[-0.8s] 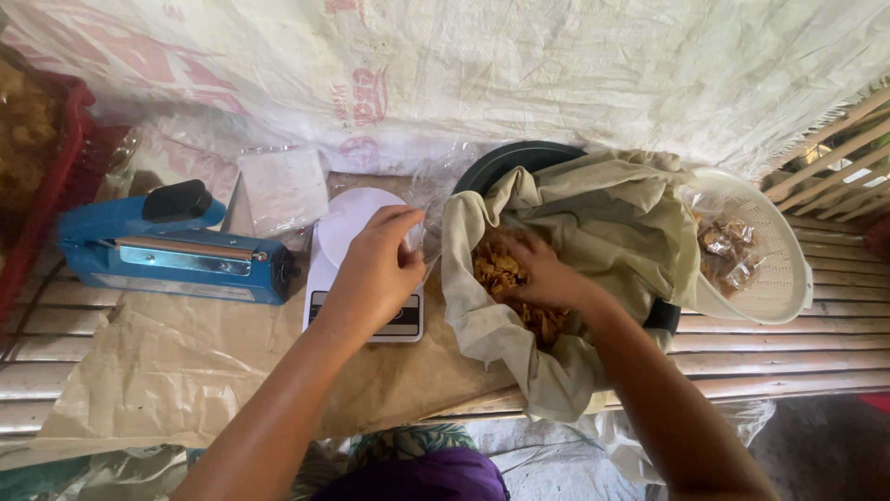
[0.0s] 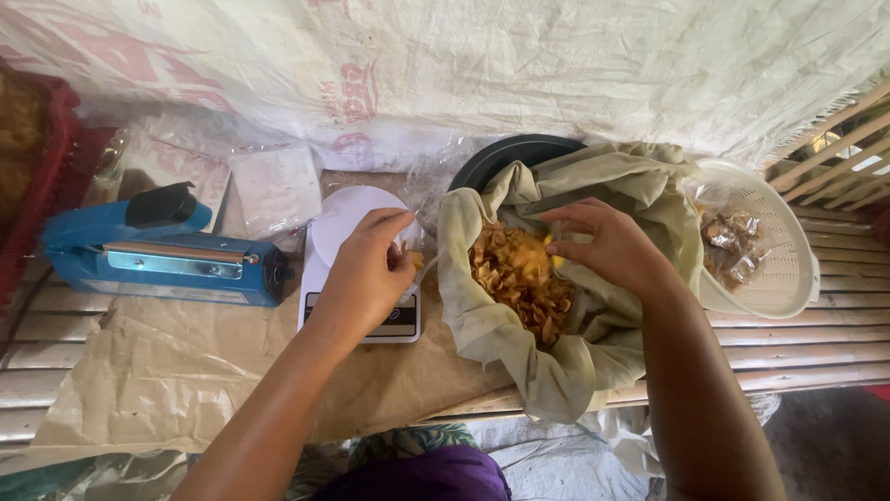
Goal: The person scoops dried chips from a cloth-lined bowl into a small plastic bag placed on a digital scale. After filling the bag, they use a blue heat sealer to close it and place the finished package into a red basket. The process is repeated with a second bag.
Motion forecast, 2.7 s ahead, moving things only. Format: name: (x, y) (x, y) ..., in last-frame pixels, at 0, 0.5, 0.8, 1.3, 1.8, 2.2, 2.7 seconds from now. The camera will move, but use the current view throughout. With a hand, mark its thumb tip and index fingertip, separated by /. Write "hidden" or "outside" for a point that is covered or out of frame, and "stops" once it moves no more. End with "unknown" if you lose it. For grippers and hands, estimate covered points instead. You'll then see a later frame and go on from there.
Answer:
small clear plastic bag: (413, 252) (415, 252) (416, 253) (416, 252) (416, 254) (426, 256) (439, 254)
pinch of dried chips: hidden hidden hidden hidden hidden (542, 256) (466, 240)
left hand: (404, 261)/(410, 216) (406, 262)/(411, 216) (407, 262)/(412, 218) (405, 263)/(412, 216) (406, 261)/(413, 218) (419, 264)/(427, 222) (437, 269)/(447, 221)
right hand: (550, 251)/(541, 219) (524, 261)/(520, 249) (565, 243)/(558, 241) (552, 254)/(535, 251) (549, 245)/(539, 238) (539, 264)/(531, 244) (473, 245)/(458, 217)

